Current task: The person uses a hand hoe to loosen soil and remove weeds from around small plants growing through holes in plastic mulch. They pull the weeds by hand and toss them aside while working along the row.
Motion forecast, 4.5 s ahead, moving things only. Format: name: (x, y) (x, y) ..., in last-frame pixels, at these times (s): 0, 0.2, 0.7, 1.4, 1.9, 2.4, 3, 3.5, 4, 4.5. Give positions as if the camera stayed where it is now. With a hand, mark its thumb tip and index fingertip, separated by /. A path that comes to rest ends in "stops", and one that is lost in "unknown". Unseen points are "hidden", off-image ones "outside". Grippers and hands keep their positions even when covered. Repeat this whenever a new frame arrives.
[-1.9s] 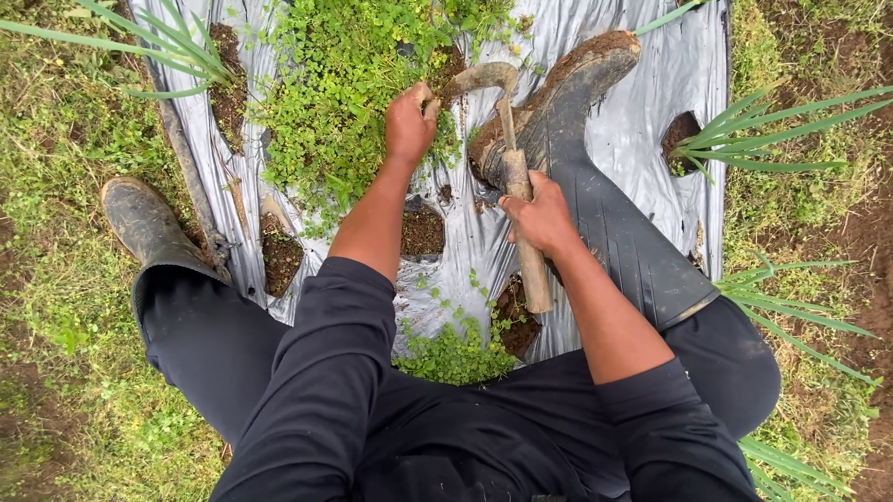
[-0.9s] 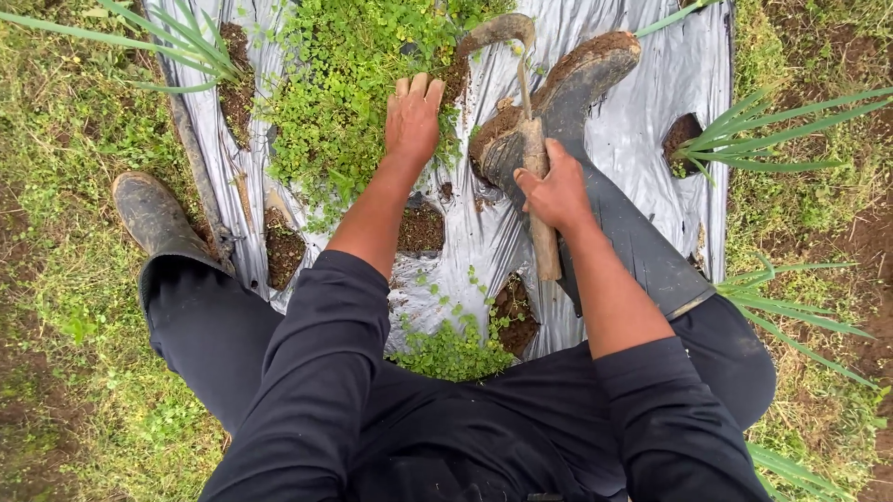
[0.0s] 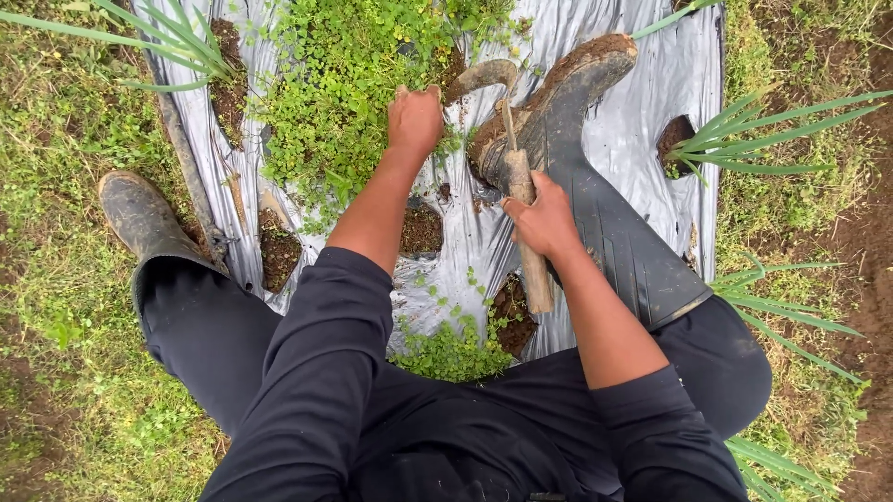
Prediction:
curved hand hoe with wooden handle: (518, 169) (521, 168) (518, 166) (530, 155) (516, 168) (511, 171) (511, 168) (543, 142) (538, 135) (538, 135)
left hand: (427, 105)/(429, 102) (435, 102)/(432, 94) (433, 104)/(430, 95) (436, 109)/(441, 94) (434, 108)/(432, 105) (431, 103)/(429, 107) (422, 98)/(424, 103) (415, 107)/(427, 74) (414, 100)/(431, 74) (429, 57)/(432, 57)
right hand: (508, 203)/(520, 185) (506, 202)/(522, 178) (501, 200)/(529, 172) (516, 192)/(530, 169) (502, 207)/(526, 178) (495, 208)/(524, 179) (497, 204)/(514, 180) (523, 179)/(535, 161) (521, 174)/(533, 149) (520, 173)/(536, 148)

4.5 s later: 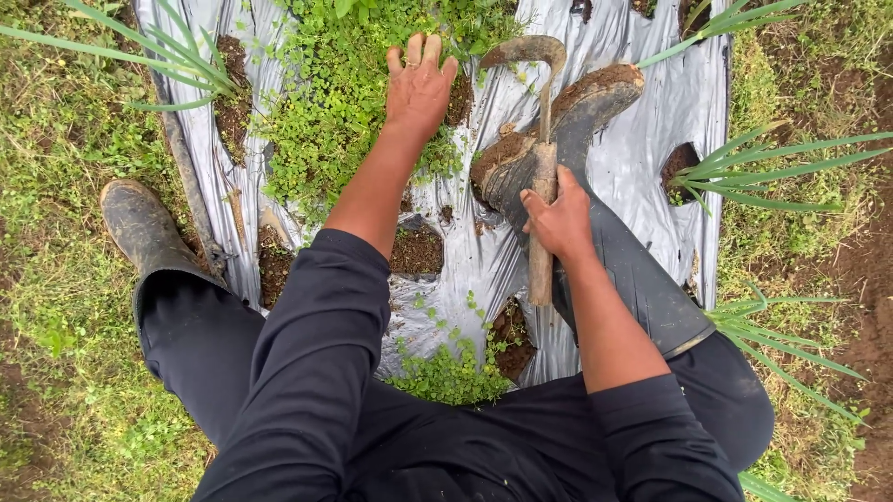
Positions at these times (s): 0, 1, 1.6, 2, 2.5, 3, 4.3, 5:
left hand: (439, 76)/(442, 76) (440, 76)/(449, 66) (450, 85)/(439, 74) (450, 79)/(443, 52) (440, 80)/(457, 59) (457, 74)/(456, 66) (443, 57)/(429, 49) (422, 100)/(426, 98)

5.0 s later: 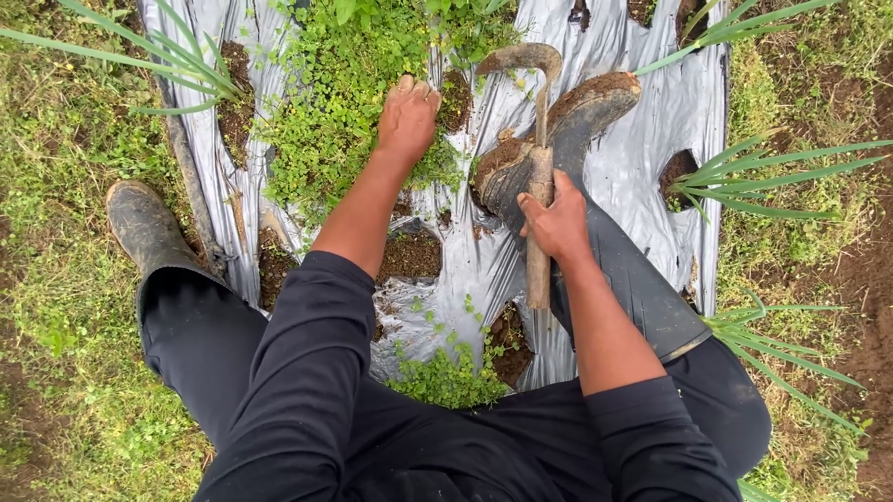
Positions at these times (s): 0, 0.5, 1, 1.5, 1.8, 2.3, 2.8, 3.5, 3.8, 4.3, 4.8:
curved hand hoe with wooden handle: (541, 163) (543, 162) (540, 160) (530, 155) (526, 157) (517, 159) (523, 151) (514, 160) (514, 162) (522, 157) (526, 162)
left hand: (425, 107)/(429, 105) (436, 130)/(445, 121) (469, 97)/(452, 70) (458, 86)/(452, 75) (460, 88)/(449, 74) (454, 90)/(439, 73) (430, 104)/(446, 83) (442, 89)/(440, 94) (436, 94)/(438, 91) (439, 100)/(441, 73) (450, 102)/(448, 99)
right hand: (523, 201)/(541, 175) (526, 197)/(538, 179) (523, 197)/(541, 170) (517, 193)/(544, 167) (514, 194)/(539, 171) (507, 195)/(525, 174) (510, 187)/(539, 164) (502, 195)/(516, 176) (500, 196)/(519, 173) (507, 194)/(518, 172) (505, 197)/(538, 172)

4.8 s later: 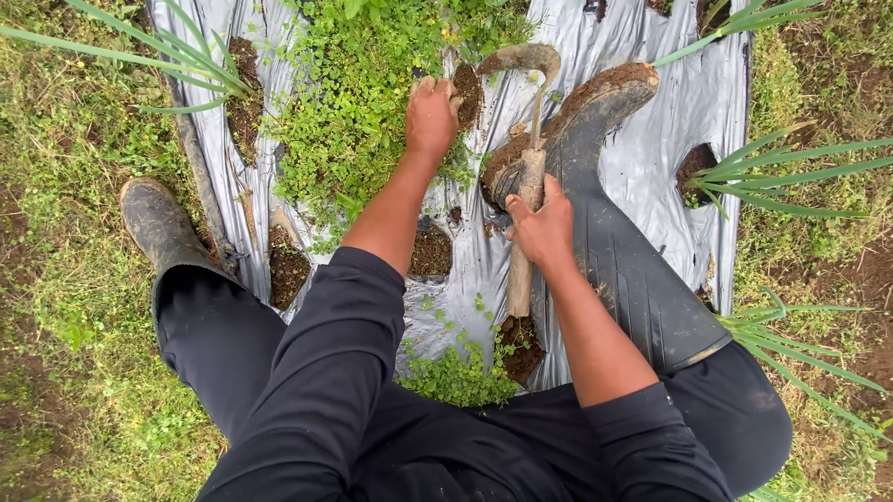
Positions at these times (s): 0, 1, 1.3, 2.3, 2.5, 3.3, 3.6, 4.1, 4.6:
curved hand hoe with wooden handle: (533, 166) (543, 162) (537, 171) (522, 178) (528, 171) (564, 157) (569, 153) (556, 151) (518, 166)
left hand: (456, 102)/(454, 99) (450, 111)/(449, 104) (456, 115)/(447, 103) (442, 114)/(442, 112) (444, 115)/(441, 113) (440, 122)/(441, 119) (457, 109)/(438, 99) (435, 102)/(438, 89) (436, 99)/(434, 92)
right hand: (511, 202)/(546, 175) (520, 193)/(526, 185) (512, 201)/(518, 191) (506, 205)/(512, 197) (508, 197)/(513, 197) (540, 189)/(553, 181) (548, 188)/(561, 165) (540, 188)/(558, 163) (510, 206)/(530, 176)

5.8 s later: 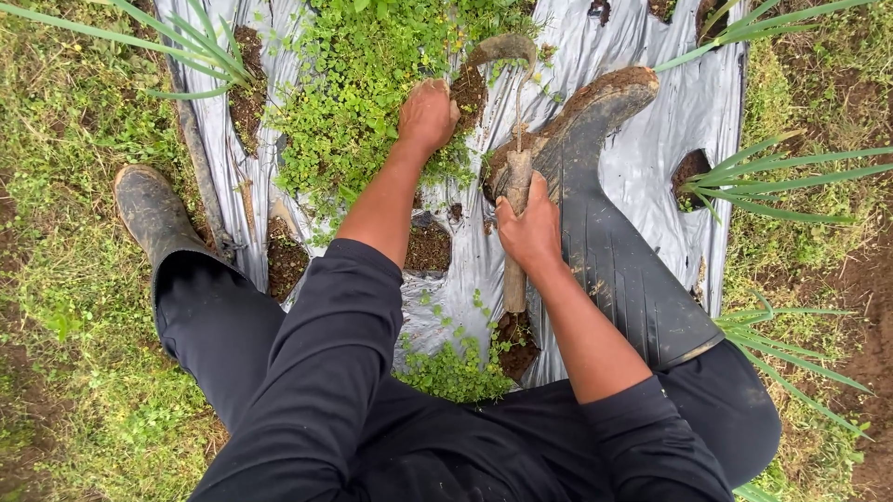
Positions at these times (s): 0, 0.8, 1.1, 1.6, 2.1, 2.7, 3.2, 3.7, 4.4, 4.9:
curved hand hoe with wooden handle: (519, 167) (572, 151) (555, 150) (550, 150) (550, 149) (549, 148) (524, 176) (532, 175) (550, 164) (551, 159)
left hand: (443, 105)/(438, 96) (442, 135)/(442, 133) (457, 121)/(443, 109) (431, 113)/(443, 102) (439, 96)/(438, 85) (448, 100)/(435, 81) (436, 112)/(448, 108) (443, 112)/(452, 111) (448, 119)/(451, 116) (454, 107)/(451, 67)
right hand: (508, 204)/(532, 174) (548, 186)/(568, 164) (536, 188)/(562, 162) (534, 188)/(561, 163) (534, 187)/(559, 162) (531, 186)/(555, 161) (515, 215)/(540, 184) (516, 214)/(534, 183) (531, 204)/(552, 175) (534, 199)/(559, 166)

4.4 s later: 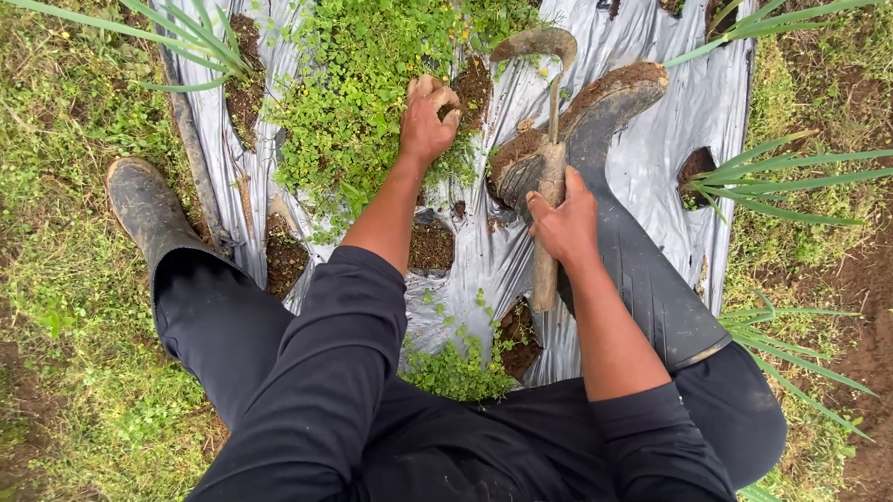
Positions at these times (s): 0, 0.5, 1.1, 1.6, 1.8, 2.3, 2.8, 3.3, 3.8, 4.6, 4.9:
left hand: (451, 115)/(454, 112) (456, 103)/(454, 63) (441, 103)/(456, 102) (472, 120)/(455, 109) (466, 111)/(463, 94) (446, 113)/(466, 95) (468, 109)/(469, 99) (453, 97)/(456, 97) (467, 101)/(471, 97) (463, 105)/(460, 95) (448, 105)/(455, 88)

